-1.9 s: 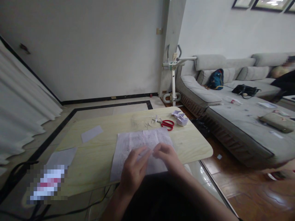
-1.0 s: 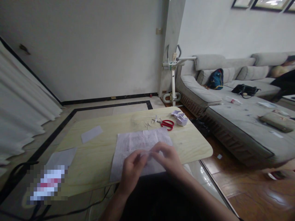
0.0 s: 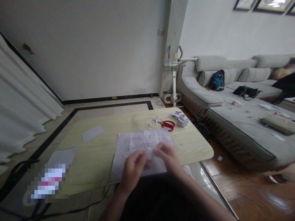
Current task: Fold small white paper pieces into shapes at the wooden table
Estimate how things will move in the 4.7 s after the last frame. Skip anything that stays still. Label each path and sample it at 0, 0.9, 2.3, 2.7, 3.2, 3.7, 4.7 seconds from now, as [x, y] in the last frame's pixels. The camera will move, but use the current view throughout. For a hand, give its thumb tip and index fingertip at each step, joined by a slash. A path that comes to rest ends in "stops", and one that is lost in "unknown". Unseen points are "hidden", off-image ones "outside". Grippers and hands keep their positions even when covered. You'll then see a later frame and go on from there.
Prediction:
left hand: [148, 153]/[150, 160] [145, 152]/[146, 151] [151, 155]/[151, 155] [151, 155]/[150, 155] [152, 156]/[153, 163] [150, 155]/[150, 161] [148, 155]/[148, 166]
right hand: [154, 149]/[157, 154] [151, 155]/[152, 155] [151, 152]/[152, 157] [151, 152]/[153, 156] [153, 149]/[157, 153] [150, 151]/[154, 156] unknown

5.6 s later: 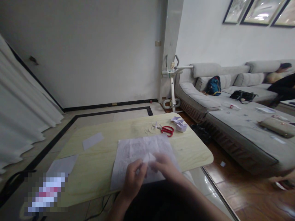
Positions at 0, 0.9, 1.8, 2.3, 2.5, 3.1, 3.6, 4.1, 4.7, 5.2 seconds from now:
small folded white paper: [149, 158] [150, 162] [147, 160] [148, 161] [149, 164] [149, 163] [150, 164] stops
left hand: [145, 163]/[146, 173] [148, 163]/[149, 174] [148, 164]/[147, 174] [148, 164]/[145, 178] [144, 162]/[142, 175] [151, 166]/[148, 181] [152, 168]/[150, 186] [152, 168]/[149, 184] [151, 169]/[150, 183] [150, 167]/[147, 177]
right hand: [149, 163]/[150, 166] [149, 165]/[150, 171] [150, 161]/[152, 170] [151, 161]/[155, 171] [151, 162]/[156, 172] [152, 161]/[157, 172] [153, 161]/[156, 170] [154, 162]/[157, 171] [152, 163]/[157, 169] [151, 162]/[159, 171]

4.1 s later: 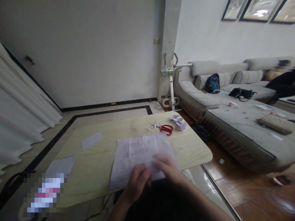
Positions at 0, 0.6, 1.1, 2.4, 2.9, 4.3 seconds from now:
small folded white paper: [150, 164] [150, 164] [150, 164] [148, 157] [149, 157] [147, 158]
left hand: [151, 167]/[148, 183] [151, 167]/[150, 182] [149, 166]/[147, 176] [146, 161]/[147, 153] [148, 162]/[150, 152] [148, 161]/[147, 156]
right hand: [153, 161]/[157, 170] [152, 162]/[156, 167] [150, 161]/[159, 169] [150, 154]/[153, 159] [150, 159]/[154, 163] [151, 157]/[150, 155]

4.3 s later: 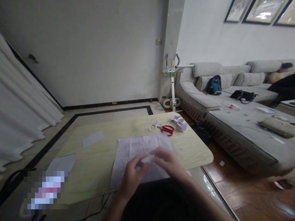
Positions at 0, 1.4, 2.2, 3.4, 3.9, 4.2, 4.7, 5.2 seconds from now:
left hand: [148, 161]/[148, 156] [148, 159]/[149, 160] [148, 160]/[150, 161] [148, 162]/[151, 161] [147, 161]/[149, 158] [149, 165]/[155, 155] [148, 159]/[152, 154] [149, 159]/[149, 155]
right hand: [152, 158]/[150, 156] [153, 159]/[152, 160] [153, 159]/[151, 161] [154, 159]/[153, 162] [152, 160]/[154, 165] [154, 156]/[156, 162] [154, 158]/[151, 152] [150, 158]/[154, 157]

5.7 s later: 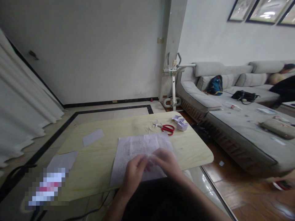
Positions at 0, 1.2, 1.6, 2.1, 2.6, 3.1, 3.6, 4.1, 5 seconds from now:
small folded white paper: [149, 158] [152, 161] [152, 161] [153, 162] [153, 161] [151, 161] [150, 162] [150, 162] [149, 168]
left hand: [148, 156]/[151, 162] [149, 157]/[150, 167] [149, 158]/[150, 167] [152, 161]/[151, 171] [148, 161]/[146, 174] [147, 161]/[145, 174] [148, 160]/[146, 172] [151, 162]/[146, 174] [148, 161]/[143, 171]
right hand: [150, 156]/[153, 160] [154, 153]/[156, 166] [154, 154]/[156, 166] [153, 157]/[158, 168] [151, 162]/[154, 168] [150, 162]/[154, 171] [153, 159]/[156, 172] [152, 157]/[157, 169] [148, 168]/[153, 178]

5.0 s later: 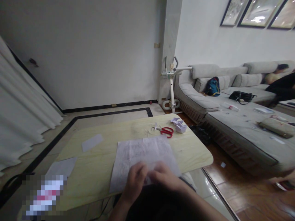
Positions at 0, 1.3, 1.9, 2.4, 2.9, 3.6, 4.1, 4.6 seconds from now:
small folded white paper: [149, 173] [152, 165] [151, 163] [151, 164] [154, 166] [156, 169] [152, 164] [156, 163]
left hand: [147, 165]/[142, 176] [150, 166]/[148, 177] [152, 169]/[155, 164] [156, 169]/[155, 162] [159, 172]/[158, 165] [156, 171]/[156, 165] [149, 164]/[153, 158] [149, 163]/[151, 162]
right hand: [147, 172]/[153, 183] [152, 159]/[156, 170] [148, 164]/[151, 172] [151, 165]/[155, 171] [154, 169]/[160, 174] [154, 168]/[158, 175] [153, 164]/[153, 164] [154, 162]/[152, 161]

